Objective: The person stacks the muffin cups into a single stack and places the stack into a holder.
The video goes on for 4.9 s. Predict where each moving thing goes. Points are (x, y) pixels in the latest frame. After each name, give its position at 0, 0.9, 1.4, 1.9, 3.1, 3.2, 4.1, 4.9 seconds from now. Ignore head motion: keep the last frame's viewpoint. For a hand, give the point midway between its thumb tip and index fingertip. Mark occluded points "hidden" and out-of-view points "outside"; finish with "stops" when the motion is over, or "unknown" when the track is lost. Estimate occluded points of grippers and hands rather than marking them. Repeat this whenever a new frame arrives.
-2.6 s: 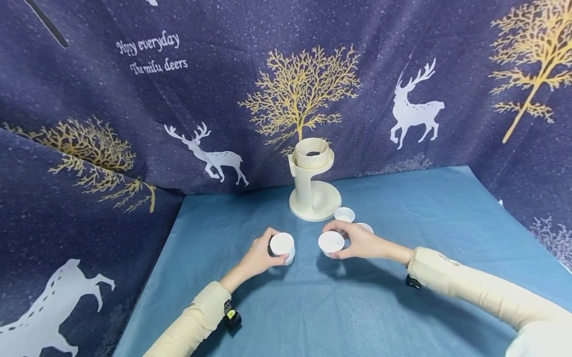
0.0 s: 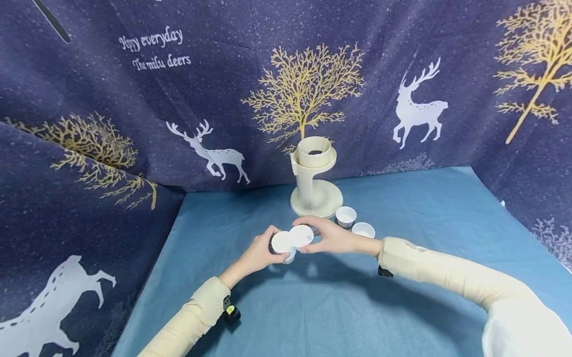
white muffin cup: (301, 237) (295, 238) (285, 239) stops
right hand: (296, 238) (289, 239) (280, 239) (277, 243) (281, 241) (282, 241) (299, 236) (312, 229)

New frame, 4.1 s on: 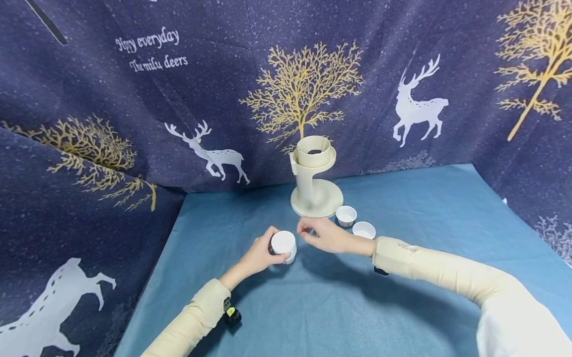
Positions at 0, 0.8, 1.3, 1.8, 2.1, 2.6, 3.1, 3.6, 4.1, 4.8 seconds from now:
white muffin cup: (346, 216) (346, 216) (346, 216) (346, 217) (346, 216) (345, 217) (345, 216) (344, 214) (341, 210) (333, 214)
right hand: (299, 236) (312, 229) (324, 225) (338, 219) (343, 214) (346, 211) (344, 213) (344, 213) (340, 210) (331, 214)

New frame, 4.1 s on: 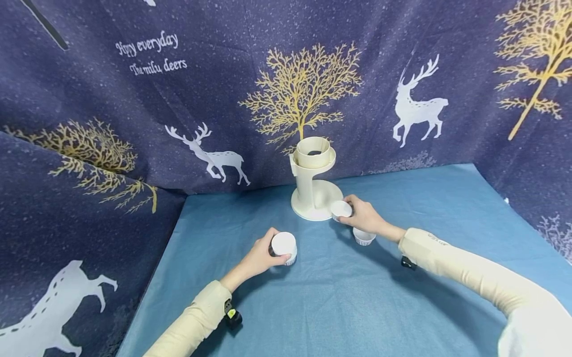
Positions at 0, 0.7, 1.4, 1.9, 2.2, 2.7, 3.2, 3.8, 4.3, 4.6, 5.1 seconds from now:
white muffin cup: (341, 211) (332, 215) (328, 216) (320, 218) (316, 221) (312, 223) (305, 224) (299, 229) (294, 233) (290, 235) (284, 239)
right hand: (340, 211) (331, 215) (325, 216) (317, 218) (315, 219) (310, 221) (303, 223) (298, 228) (293, 231) (289, 233) (283, 236)

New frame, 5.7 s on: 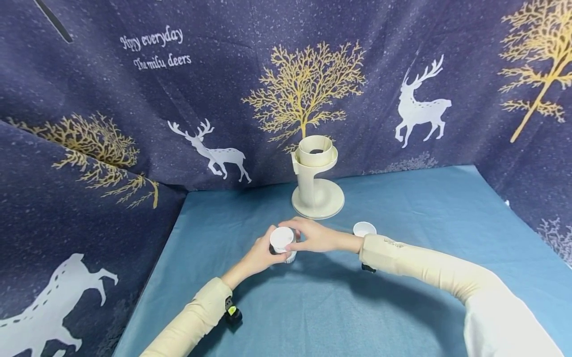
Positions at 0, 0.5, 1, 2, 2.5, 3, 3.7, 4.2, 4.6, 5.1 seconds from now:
white muffin cup: (365, 231) (365, 231) (365, 231) (365, 231) (365, 231) (365, 231) (364, 232) (364, 231) (360, 226) (356, 223)
right hand: (281, 237) (283, 240) (286, 240) (313, 221) (332, 220) (343, 224) (354, 225) (359, 232) (356, 225) (353, 222)

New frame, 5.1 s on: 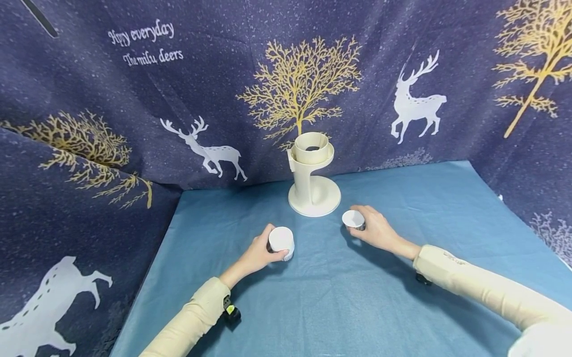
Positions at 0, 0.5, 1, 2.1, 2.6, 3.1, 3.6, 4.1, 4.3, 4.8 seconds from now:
white muffin cup: (353, 221) (352, 219) (349, 220) (341, 222) (337, 223) (331, 224) (323, 224) (317, 227) (316, 227) (306, 227)
right hand: (350, 219) (348, 218) (343, 221) (336, 223) (332, 224) (325, 226) (317, 227) (310, 229) (308, 230) (300, 228)

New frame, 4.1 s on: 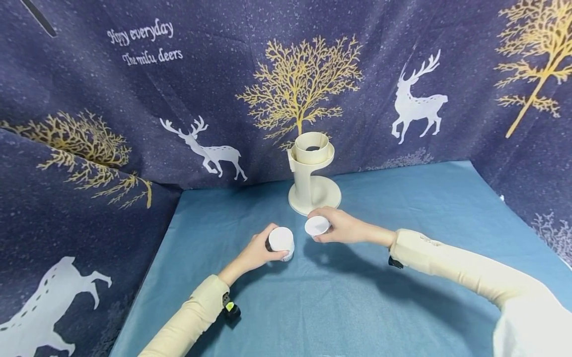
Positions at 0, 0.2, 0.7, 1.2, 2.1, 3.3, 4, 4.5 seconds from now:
white muffin cup: (317, 228) (316, 228) (306, 227) (299, 228) (282, 233) (280, 239) stops
right hand: (310, 229) (308, 231) (300, 228) (293, 229) (277, 232) (275, 239) (275, 238) (285, 244)

